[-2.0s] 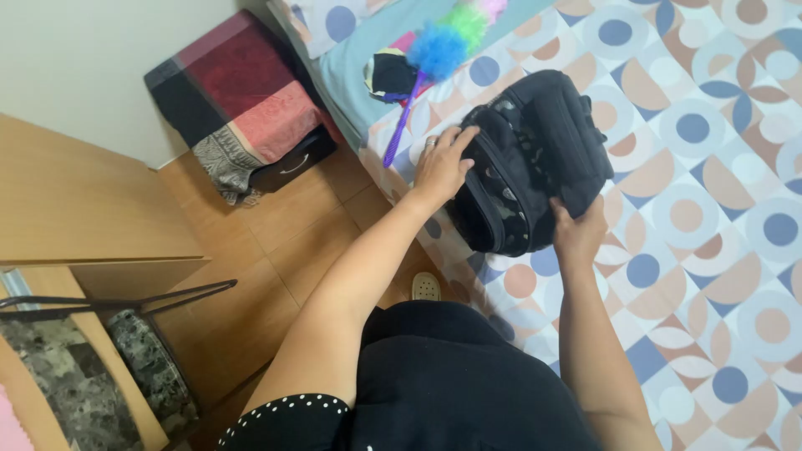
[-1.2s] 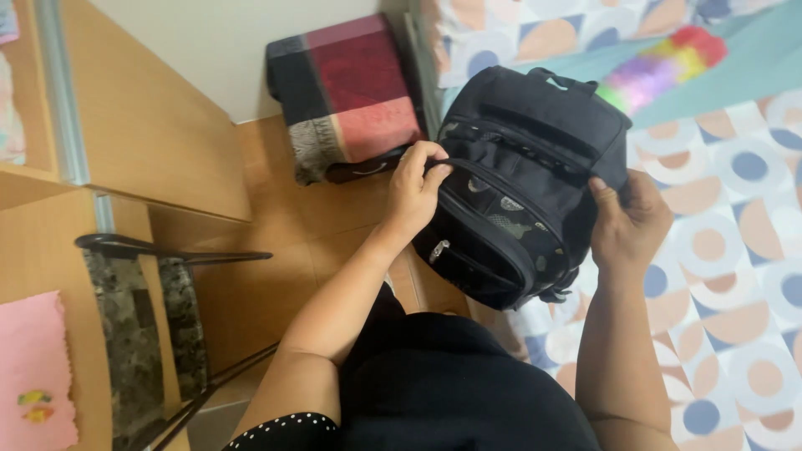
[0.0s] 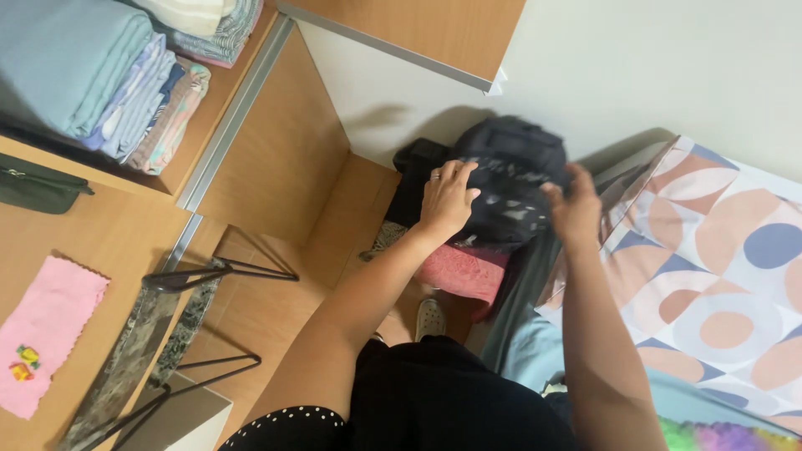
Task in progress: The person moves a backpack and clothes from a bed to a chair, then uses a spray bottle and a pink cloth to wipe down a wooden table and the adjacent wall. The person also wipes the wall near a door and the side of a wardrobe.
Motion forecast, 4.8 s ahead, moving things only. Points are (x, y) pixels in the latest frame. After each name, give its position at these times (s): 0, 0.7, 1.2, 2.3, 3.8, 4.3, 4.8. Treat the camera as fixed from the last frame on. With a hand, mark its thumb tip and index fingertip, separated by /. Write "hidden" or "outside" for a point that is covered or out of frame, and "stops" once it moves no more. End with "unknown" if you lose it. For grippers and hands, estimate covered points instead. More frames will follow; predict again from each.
rainbow feather duster: hidden hidden hidden outside outside outside (477, 331)
stack of pink and black cloths: hidden hidden hidden (582, 396) (531, 421) (521, 422) (422, 351)
left hand: (477, 193)/(475, 166) (460, 219)/(456, 191) (438, 270)/(438, 240) (558, 405)/(575, 377) (538, 435)/(539, 407) (525, 444)/(525, 405) (409, 380)/(401, 351)
right hand: (543, 186)/(572, 166) (496, 235)/(514, 206) (472, 286)/(496, 263) outside outside outside outside

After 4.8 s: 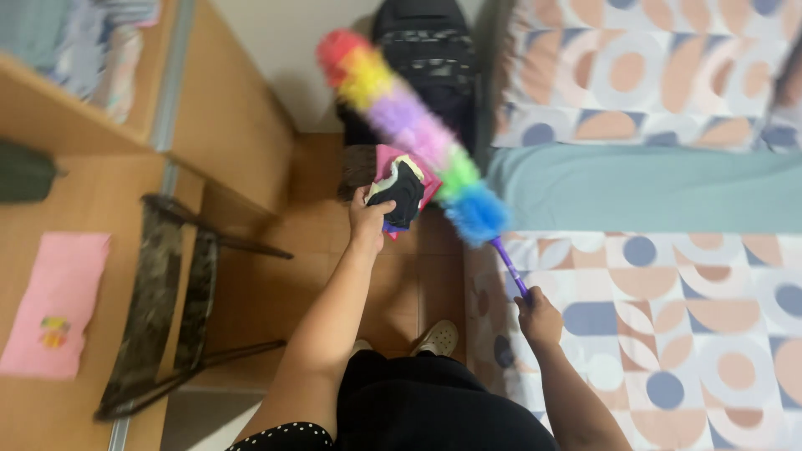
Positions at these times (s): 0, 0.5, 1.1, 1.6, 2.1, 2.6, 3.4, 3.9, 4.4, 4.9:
rainbow feather duster: (439, 157) (252, 196) (135, 211) (365, 169) (610, 211) (593, 261) hidden hidden hidden hidden
stack of pink and black cloths: (401, 190) (205, 261) (116, 342) (319, 257) (482, 260) (437, 258) (154, 347) (71, 408) (61, 424) (61, 424)
small green bottle: hidden outside outside outside outside outside outside outside (20, 408) (23, 336)
left hand: (395, 202)/(380, 184) (164, 256)/(159, 248) (50, 368)/(60, 356) (275, 248)/(283, 238) (457, 239)/(460, 232) (409, 242)/(411, 232) (103, 361)/(97, 353) (21, 439)/outside outside (39, 333)/(2, 333)
right hand: (515, 297)/(527, 297) (367, 296)/(390, 297) (265, 315)/(282, 317) (393, 314)/(409, 328) (536, 351)/(546, 362) (467, 275)/(481, 250) (127, 327)/(130, 324) (47, 381)/(29, 370) (43, 348)/(15, 340) (60, 315)/(53, 319)

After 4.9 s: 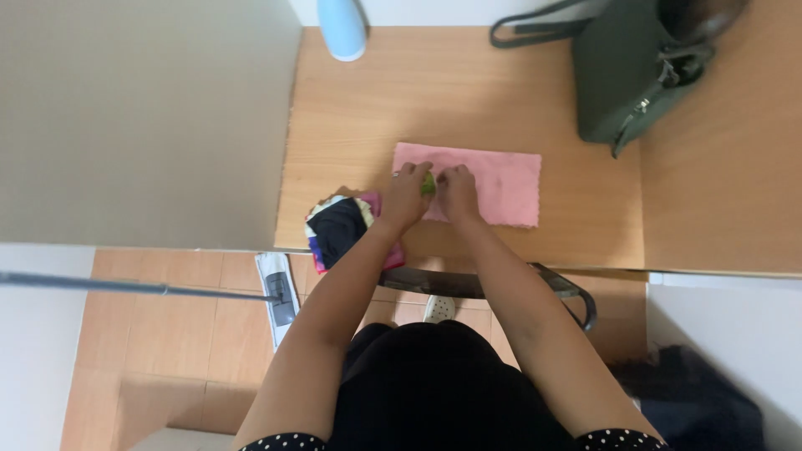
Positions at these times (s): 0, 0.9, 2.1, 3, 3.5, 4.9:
stack of pink and black cloths: (343, 231) (343, 231) (343, 231) (343, 231) (360, 236) (334, 149)
light pink cloth: (476, 184) (466, 180) (577, 194) (608, 196) (605, 189) (605, 189)
small green bottle: (427, 184) (472, 184) (604, 222) (609, 191) (620, 185) (620, 185)
light blue spray bottle: (341, 28) (341, 28) (341, 28) (341, 28) (341, 28) (336, 5)
left hand: (429, 194)/(430, 166) (437, 186)/(431, 148) (539, 199)/(542, 188) (580, 218)/(599, 191) (374, 221)/(366, 204) (370, 140)/(332, 121)
right hand: (445, 182)/(441, 176) (465, 197)/(485, 161) (585, 214)/(613, 217) (602, 198)/(622, 174) (523, 174)/(533, 144) (313, 9)/outside

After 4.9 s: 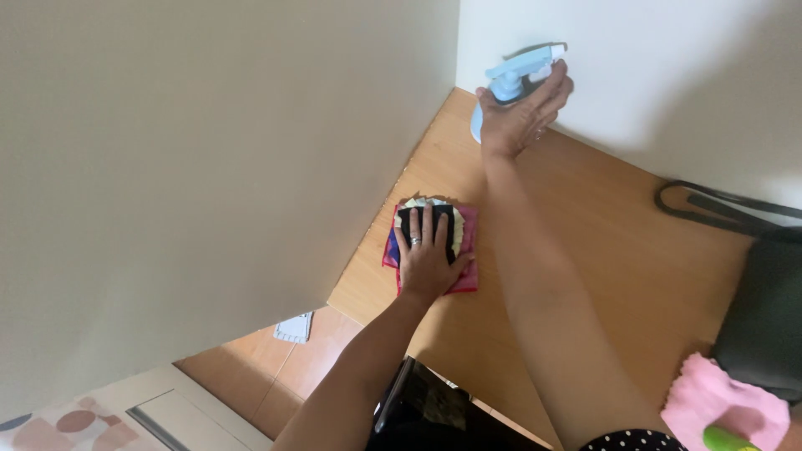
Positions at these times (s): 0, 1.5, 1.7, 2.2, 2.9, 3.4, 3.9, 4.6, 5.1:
stack of pink and black cloths: (430, 242) (435, 234) (469, 239) (474, 243) (493, 175) (646, 250) (487, 149) (393, 276) (341, 324)
light blue spray bottle: (504, 90) (569, 187) (597, 284) (606, 353) (664, 385) (675, 376) (673, 377) (634, 369) (425, 377)
left hand: (472, 254)/(442, 214) (458, 238)/(452, 216) (442, 223)/(449, 213) (526, 264)/(510, 214) (524, 179)/(521, 149) (665, 288)/(689, 264) (527, 150)/(508, 116) (422, 285)/(423, 259) (361, 321)/(358, 300)
right hand: (481, 94)/(563, 62) (590, 155)/(643, 143) (622, 256)/(649, 238) (621, 334)/(652, 315) (681, 375)/(720, 365) (686, 375)/(732, 368) (688, 367)/(726, 368) (625, 353)/(649, 329) (409, 357)/(386, 337)

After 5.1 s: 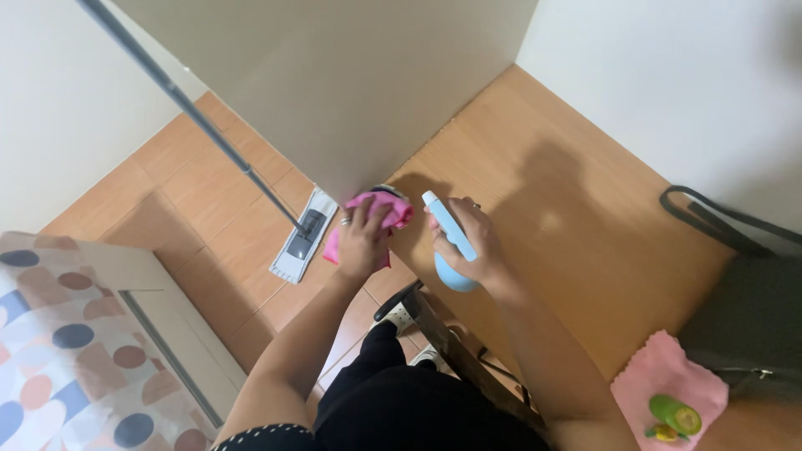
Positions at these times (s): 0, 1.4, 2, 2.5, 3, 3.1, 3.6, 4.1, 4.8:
stack of pink and black cloths: (370, 225) (202, 27) (427, 28) outside (383, 143) (399, 107) (428, 101) (466, 42) (443, 84)
light blue spray bottle: (452, 248) (510, 232) (513, 223) (504, 220) (497, 210) (510, 208) (556, 227) (551, 217) (538, 170)
left hand: (388, 228)/(393, 206) outside (448, 61)/(479, 14) (458, 27)/outside (403, 178)/(420, 145) (404, 142)/(434, 109) (435, 134)/(462, 102) (465, 77)/(503, 38) (444, 114)/(474, 78)
right hand: (444, 229)/(432, 203) (512, 219)/(516, 193) (516, 210)/(523, 183) (505, 196)/(510, 171) (491, 187)/(492, 153) (506, 192)/(509, 161) (564, 212)/(578, 187) (557, 206)/(573, 181) (543, 157)/(558, 128)

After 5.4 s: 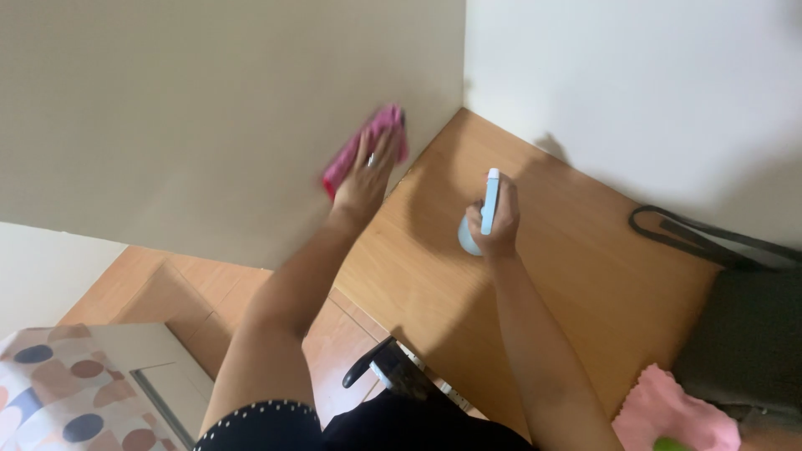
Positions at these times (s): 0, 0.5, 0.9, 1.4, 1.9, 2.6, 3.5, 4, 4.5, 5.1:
stack of pink and black cloths: (366, 148) (302, 12) (443, 80) (399, 6) (349, 128) (387, 213) (585, 23) (499, 81) (620, 96) outside
light blue spray bottle: (480, 219) (478, 221) (479, 215) (506, 239) (552, 273) (532, 290) (570, 299) (569, 257) (591, 296) (594, 290)
left hand: (375, 180)/(392, 143) outside (435, 115)/(465, 77) (447, 6)/outside (361, 148)/(385, 109) (401, 230)/(402, 205) (641, 95)/(644, 58) (497, 76)/(475, 69) (611, 136)/(626, 137) outside/(567, 2)
right hand: (483, 204)/(491, 176) (480, 207)/(487, 187) (482, 203)/(492, 177) (509, 217)/(521, 202) (561, 252)/(580, 231) (543, 276)/(562, 255) (592, 284)/(622, 253) (569, 238)/(585, 201) (588, 273)/(608, 248) (612, 271)/(636, 251)

